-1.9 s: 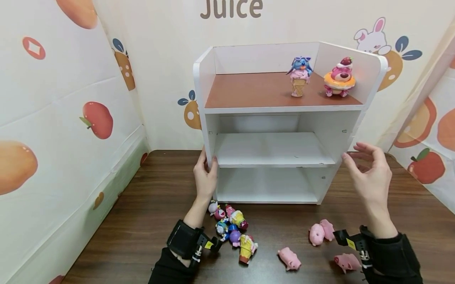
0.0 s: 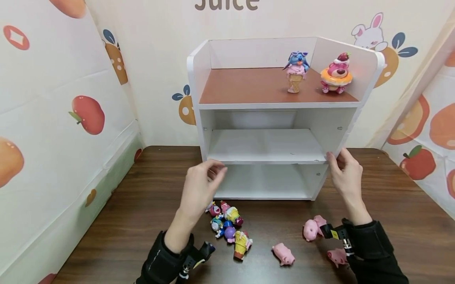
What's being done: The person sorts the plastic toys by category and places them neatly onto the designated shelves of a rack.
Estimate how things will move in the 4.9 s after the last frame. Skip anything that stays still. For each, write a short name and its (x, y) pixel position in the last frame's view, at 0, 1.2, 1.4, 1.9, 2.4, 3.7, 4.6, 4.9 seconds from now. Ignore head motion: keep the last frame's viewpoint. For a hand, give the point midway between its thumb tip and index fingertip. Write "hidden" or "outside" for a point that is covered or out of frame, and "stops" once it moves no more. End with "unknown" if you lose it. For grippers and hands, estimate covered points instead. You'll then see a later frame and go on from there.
yellow cone toy with white cream and red top: (242, 245) (244, 243) (244, 244) (244, 242) (250, 219) (252, 107) (257, 76) (258, 77)
left hand: (226, 171) (249, 243) (248, 245) (244, 243) (251, 219) (255, 101) (255, 68) (258, 69)

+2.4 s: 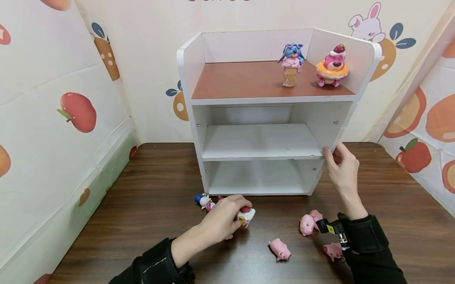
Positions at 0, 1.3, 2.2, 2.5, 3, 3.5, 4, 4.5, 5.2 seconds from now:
yellow cone toy with white cream and red top: (245, 216) (244, 102) (249, 70) (251, 72) stops
left hand: (246, 216) (248, 96) (248, 62) (251, 63) (253, 64) (251, 57) (252, 61) (246, 130) (239, 195)

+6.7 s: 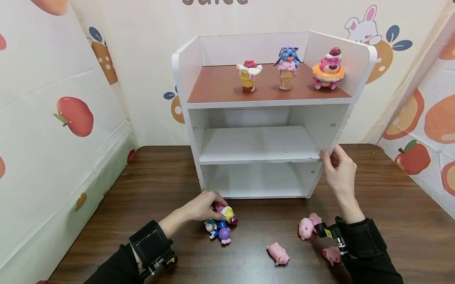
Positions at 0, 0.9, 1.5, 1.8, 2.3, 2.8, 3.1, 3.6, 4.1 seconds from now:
pink bear ice cream cone toy: (227, 212) (229, 211) (230, 210) (229, 210) (235, 207) (240, 206) stops
left hand: (226, 215) (225, 214) (223, 208) (224, 209) (237, 205) (245, 202) (245, 205) (240, 212) (240, 211)

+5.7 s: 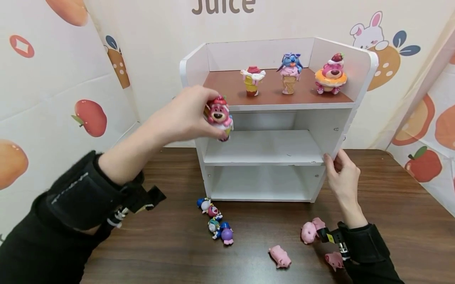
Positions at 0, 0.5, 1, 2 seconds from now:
pink bear ice cream cone toy: (220, 118) (213, 83) (215, 74) (216, 76)
left hand: (224, 124) (215, 91) (216, 81) (215, 73)

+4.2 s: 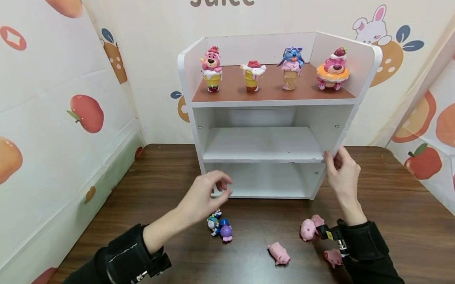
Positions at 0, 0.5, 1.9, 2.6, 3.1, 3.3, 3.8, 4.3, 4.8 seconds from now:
small purple and blue figurine: hidden hidden (231, 232) (233, 227) (233, 226) (232, 226) (234, 226) (237, 219) (230, 192)
left hand: (231, 190) (237, 226) (234, 236) (234, 225) (235, 226) (237, 227) (237, 230) (238, 221) (233, 192)

